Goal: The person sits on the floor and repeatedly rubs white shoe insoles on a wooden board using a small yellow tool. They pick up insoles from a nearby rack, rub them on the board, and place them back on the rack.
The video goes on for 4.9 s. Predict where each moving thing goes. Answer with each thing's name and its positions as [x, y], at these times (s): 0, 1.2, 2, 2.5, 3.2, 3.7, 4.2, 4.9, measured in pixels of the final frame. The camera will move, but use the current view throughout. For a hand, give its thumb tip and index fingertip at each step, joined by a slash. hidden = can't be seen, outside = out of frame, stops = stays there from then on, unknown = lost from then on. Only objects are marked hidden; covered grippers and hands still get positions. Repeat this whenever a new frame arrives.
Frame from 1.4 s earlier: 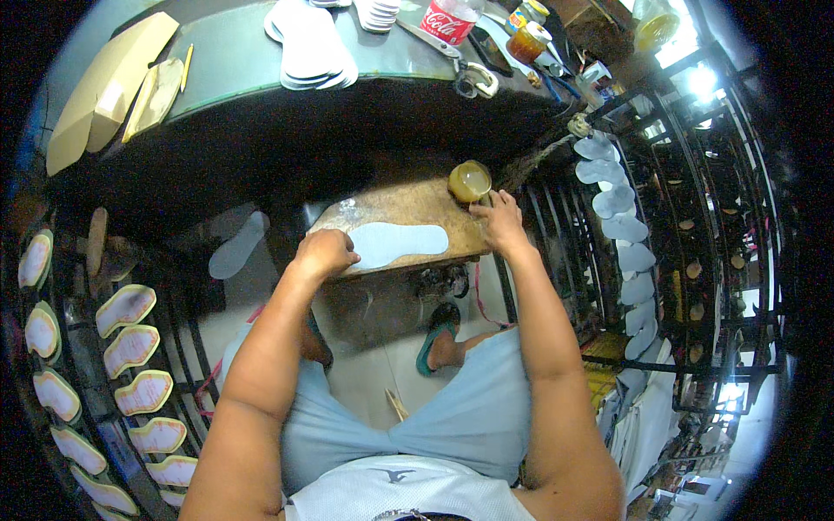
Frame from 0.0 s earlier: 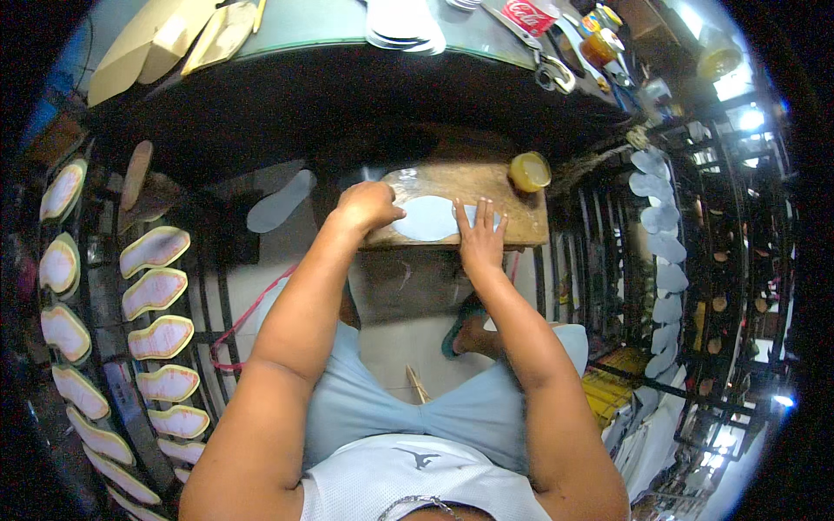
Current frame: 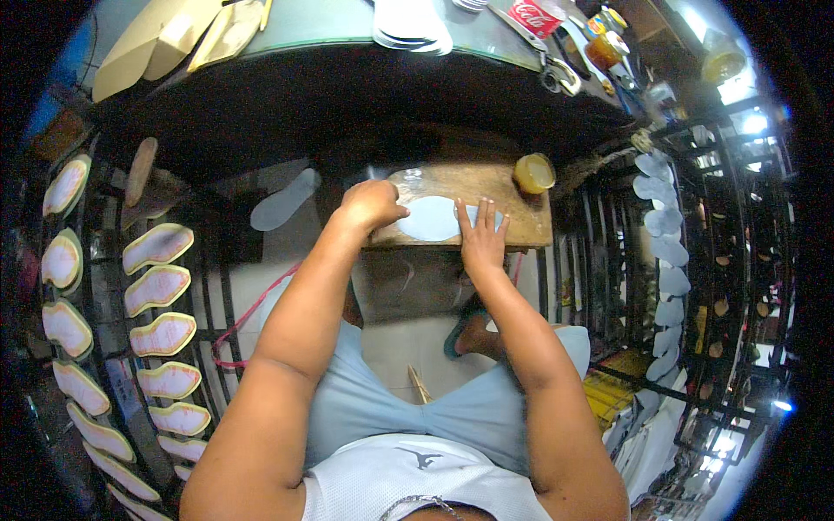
left hand: [405, 216]/[391, 202] [402, 206]/[385, 194] [393, 195]/[388, 192] [393, 172]/[384, 177] [402, 182]/[388, 186] [408, 189]/[394, 189] stops
right hand: [472, 231]/[464, 198] [425, 241]/[405, 211] [552, 180]/[545, 168] [508, 260]/[497, 227] [483, 259]/[485, 228] [478, 256]/[470, 223] [462, 258]/[456, 226] [464, 252]/[447, 220]

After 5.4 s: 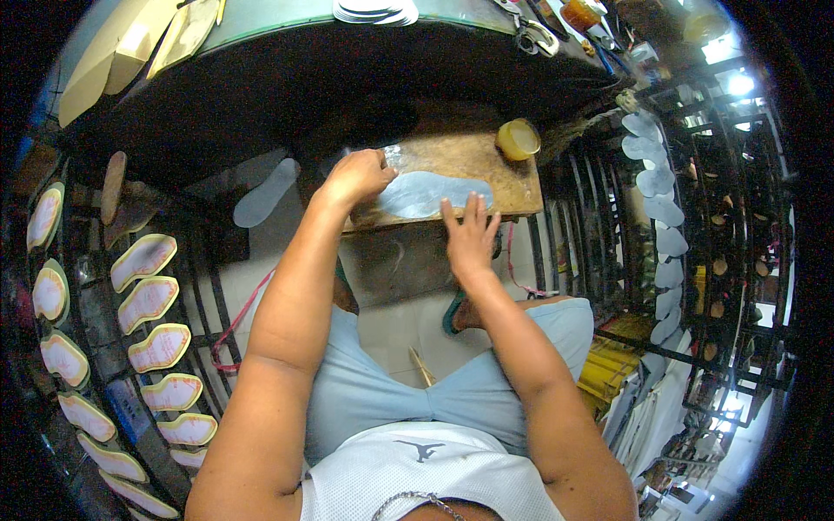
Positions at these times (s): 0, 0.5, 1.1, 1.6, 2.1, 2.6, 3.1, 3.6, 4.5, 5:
left hand: [392, 173]/[381, 165] [391, 174]/[380, 166] [387, 176]/[375, 171] [391, 181]/[377, 180] [391, 181]/[377, 179] [387, 181]/[373, 179] [394, 183]/[381, 180] [392, 177]/[380, 173] [388, 175]/[377, 169] [381, 188]/[378, 187]
right hand: [456, 232]/[445, 199] [434, 227]/[417, 197] [424, 231]/[399, 202] [528, 162]/[521, 143] [527, 209]/[515, 180] [484, 218]/[486, 189] [472, 208]/[467, 177] [412, 212]/[394, 182] [467, 230]/[452, 191] [481, 230]/[481, 197]

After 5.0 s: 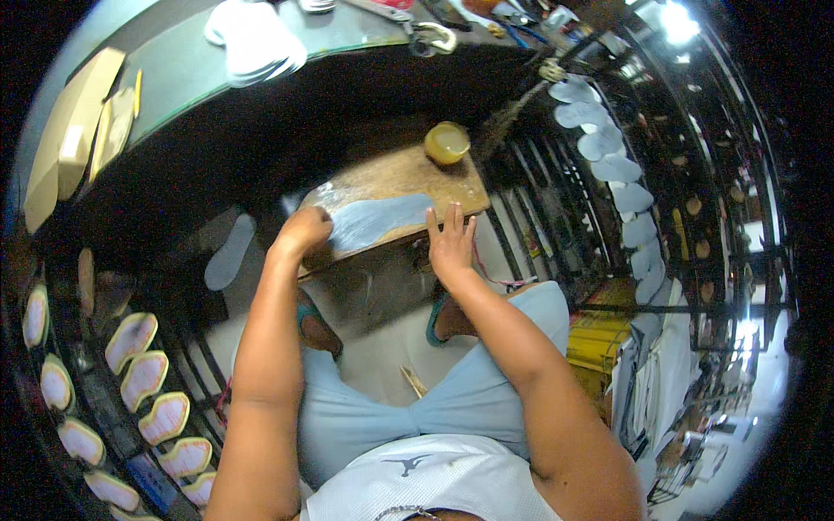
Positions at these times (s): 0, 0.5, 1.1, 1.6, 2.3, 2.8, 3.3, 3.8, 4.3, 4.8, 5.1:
pale blue-white shoe insole: [378, 219] [366, 219] [378, 215] [387, 212] [555, 284] [722, 284] [714, 248] [736, 278] hidden hidden hidden
left hand: [326, 226]/[324, 225] [317, 222]/[311, 221] [334, 196]/[324, 207] [353, 214]/[352, 185] [559, 304]/[602, 239] [347, 297]/[341, 270] [344, 296]/[337, 275] [350, 299]/[343, 281] [309, 205]/[302, 196] [329, 182]/[311, 174] [320, 182]/[311, 178]
right hand: [435, 240]/[426, 208] [422, 274]/[389, 244] [424, 228]/[412, 198] [433, 214]/[437, 169] [529, 304]/[575, 228] [740, 284]/[763, 280] [741, 239]/[752, 246] [732, 231]/[750, 229] [475, 218]/[474, 178] [396, 236]/[380, 205] [389, 234]/[373, 202]

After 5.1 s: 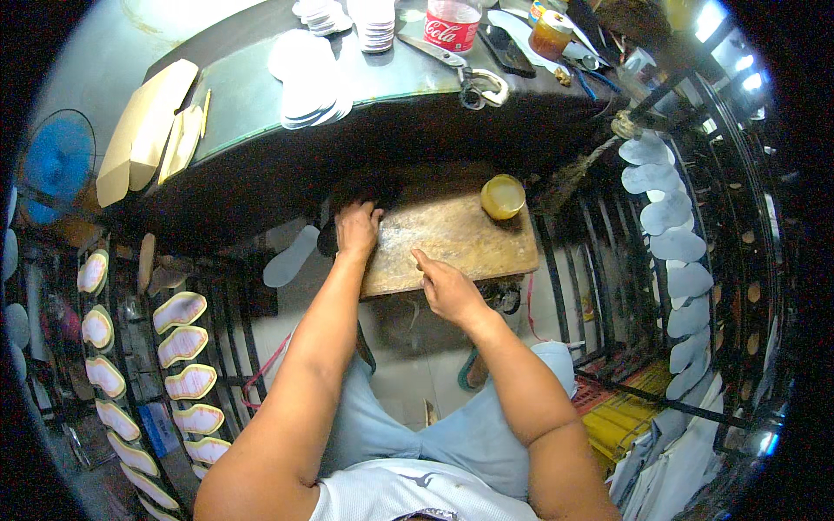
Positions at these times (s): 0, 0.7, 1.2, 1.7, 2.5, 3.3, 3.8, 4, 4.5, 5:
pale blue-white shoe insole: hidden [385, 254] [422, 267] [430, 263] [438, 263] stops
left hand: [378, 214]/[370, 209] [362, 216]/[360, 204] [379, 272]/[372, 256] [383, 267]/[373, 252] [398, 270]/[391, 264] [392, 268]/[386, 262] [391, 268]/[385, 263] [393, 267]/[387, 262] [382, 243]/[376, 240] [374, 233]/[368, 231]
right hand: [428, 280]/[417, 247] [406, 293]/[414, 243] [471, 262]/[485, 233] [479, 259]/[489, 229] [538, 221]/[520, 196] [521, 264]/[501, 236] [482, 275]/[484, 246] [479, 283]/[479, 254] [466, 268]/[451, 236] [411, 274]/[380, 251]

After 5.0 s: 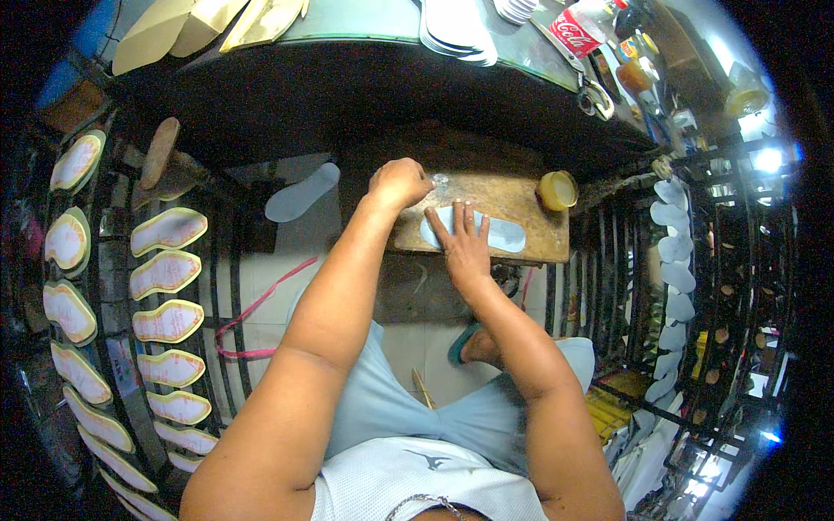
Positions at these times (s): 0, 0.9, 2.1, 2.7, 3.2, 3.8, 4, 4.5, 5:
left hand: [432, 187]/[422, 183] [432, 190]/[420, 187] [432, 175]/[419, 179] [447, 180]/[423, 186] [449, 185]/[431, 183] stops
right hand: [452, 238]/[431, 207] [456, 266]/[428, 237] [515, 273]/[512, 238] [496, 274]/[499, 245] [481, 276]/[471, 240] [480, 262]/[469, 228] [482, 273]/[463, 239] [484, 274]/[467, 242] [455, 273]/[442, 239]

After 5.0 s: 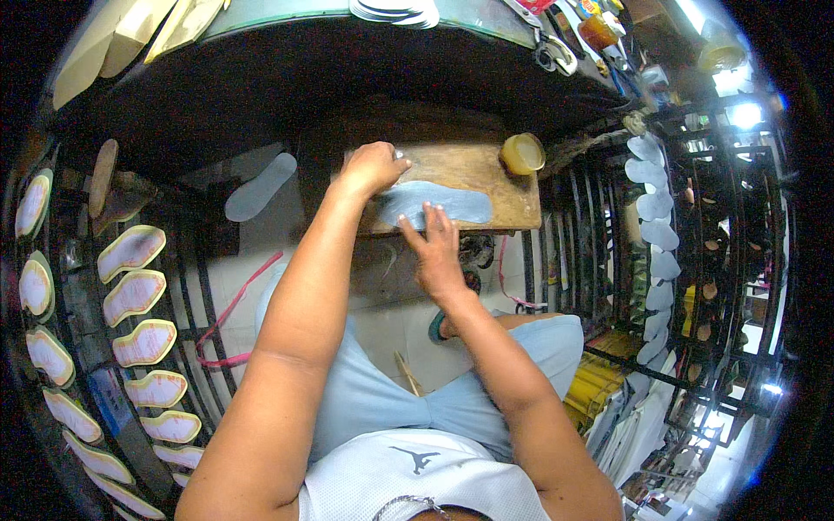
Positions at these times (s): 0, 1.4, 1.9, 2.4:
pale blue-white shoe insole: [433, 204] [420, 199] [405, 192] [420, 199]
left hand: [408, 165]/[389, 164] [372, 183]/[367, 180] [374, 178]/[363, 174] [384, 193]/[377, 171]
right hand: [421, 251]/[403, 217] [487, 267]/[472, 229] [494, 252]/[490, 221] [508, 246]/[510, 223]

